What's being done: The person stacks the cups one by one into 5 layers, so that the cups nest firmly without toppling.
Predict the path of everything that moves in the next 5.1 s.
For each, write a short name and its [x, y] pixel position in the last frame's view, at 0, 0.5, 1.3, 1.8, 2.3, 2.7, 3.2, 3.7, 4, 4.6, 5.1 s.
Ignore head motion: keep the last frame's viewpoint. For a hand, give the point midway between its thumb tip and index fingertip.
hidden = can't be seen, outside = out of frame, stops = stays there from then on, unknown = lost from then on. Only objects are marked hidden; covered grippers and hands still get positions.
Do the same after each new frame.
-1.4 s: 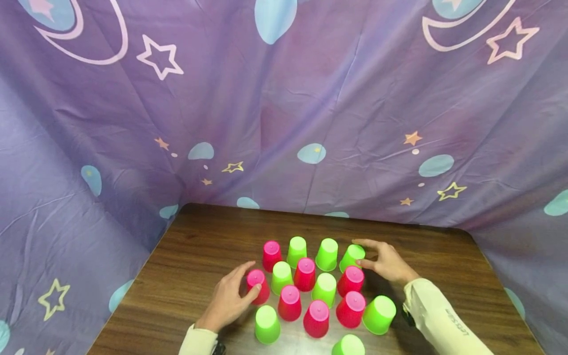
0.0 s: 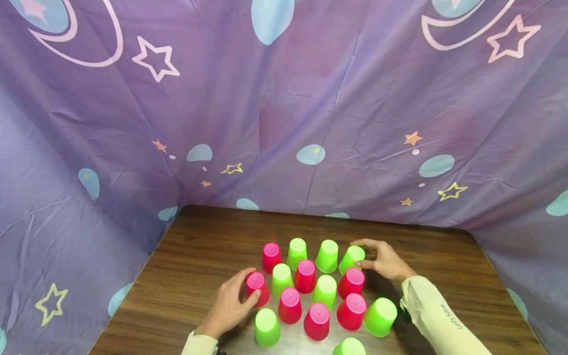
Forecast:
green plastic cup: [352, 259] [352, 255] [351, 242] [352, 235] stops
pink plastic cup: [257, 289] [257, 289] [257, 289] [257, 289] [257, 289] [258, 291] [257, 288] [260, 282] [265, 278] [270, 265] [286, 256]
left hand: [267, 277] [267, 278] [266, 280] [267, 281] [268, 281] [266, 281] [265, 277] [269, 270] [273, 265] [279, 253] [294, 245]
right hand: [359, 252] [358, 247] [356, 232] [358, 226] [359, 223] [360, 222] [367, 222] [376, 227] [377, 233] [374, 252] [380, 276]

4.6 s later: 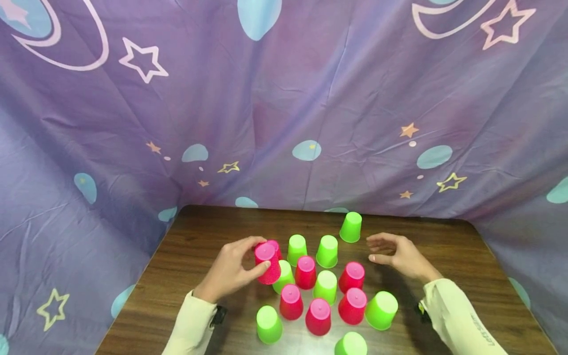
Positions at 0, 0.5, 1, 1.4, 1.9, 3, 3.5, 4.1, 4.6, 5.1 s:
pink plastic cup: [268, 263] [283, 254] [292, 232] [303, 221] [313, 218] [319, 225] [320, 225] [325, 223] stops
left hand: [277, 250] [292, 243] [300, 221] [313, 213] [323, 210] [331, 220] [332, 219] [333, 218] [332, 213] [321, 216]
right hand: [373, 247] [380, 271] [390, 289] [386, 295] [387, 296] [383, 300] [386, 301] [385, 301] [385, 300] [391, 293]

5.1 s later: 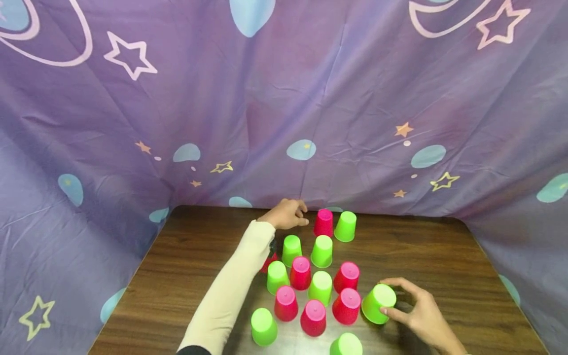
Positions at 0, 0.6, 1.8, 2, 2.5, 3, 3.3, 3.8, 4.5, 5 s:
green plastic cup: [378, 304] [376, 282] [337, 231] [330, 226] [316, 217] [304, 216] [301, 218] [302, 220] [303, 225] [303, 226]
left hand: [316, 216] [292, 226] [276, 246] stops
right hand: [386, 293] [382, 272] [344, 222] [337, 215] [322, 207] [311, 206] [308, 208] [308, 212] stops

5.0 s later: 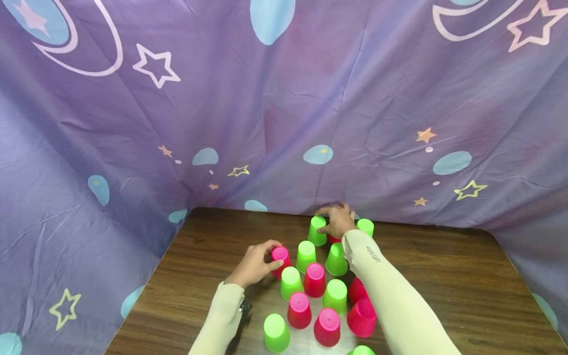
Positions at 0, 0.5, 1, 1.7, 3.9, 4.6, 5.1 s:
pink plastic cup: [280, 261] [280, 261] [281, 259] [282, 243] [298, 230] stops
left hand: [291, 252] [291, 253] [290, 253] [291, 234] [305, 223] [292, 225] [289, 251]
right hand: [324, 221] [329, 214] [348, 205] [378, 261] unknown

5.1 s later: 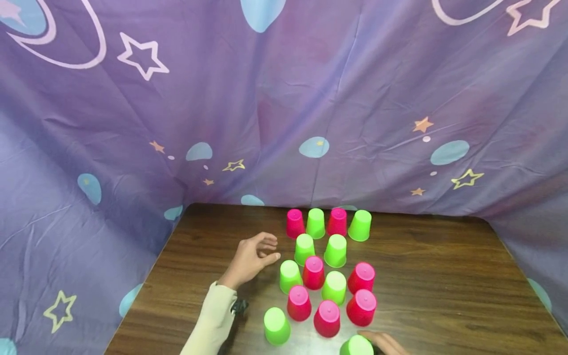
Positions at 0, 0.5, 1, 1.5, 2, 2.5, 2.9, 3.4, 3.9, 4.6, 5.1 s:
green plastic cup: [357, 347] [347, 345] [335, 342] [339, 330] [348, 304] [357, 276] [372, 256] [387, 234] [387, 232] stops
left hand: [287, 245] [282, 278] [287, 307] [286, 316] stops
right hand: [362, 343] [353, 339] [340, 333] [345, 321] [354, 297] [364, 269] [379, 248] [395, 225] [394, 222] stops

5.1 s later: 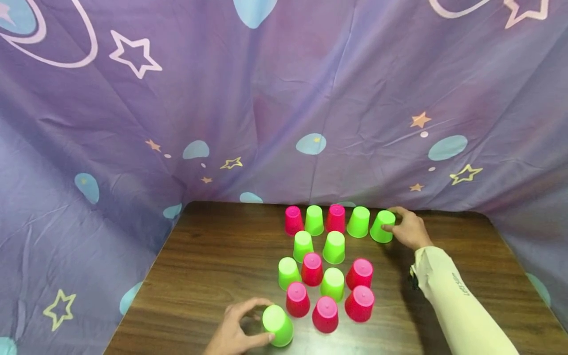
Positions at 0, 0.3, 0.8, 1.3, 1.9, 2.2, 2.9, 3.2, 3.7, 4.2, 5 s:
green plastic cup: [278, 325] [277, 324] [279, 305] [277, 272] [287, 244] [288, 236] [288, 219] [293, 217] [301, 206] stops
left hand: [283, 317] [282, 314] [283, 295] [282, 263] [293, 237] [295, 230] [295, 212] [300, 208] [309, 198] stops
right hand: [390, 217] [390, 216] [391, 214] [394, 213] [382, 250] [380, 266] [370, 291] [369, 297] [368, 297] [369, 301] [367, 302]

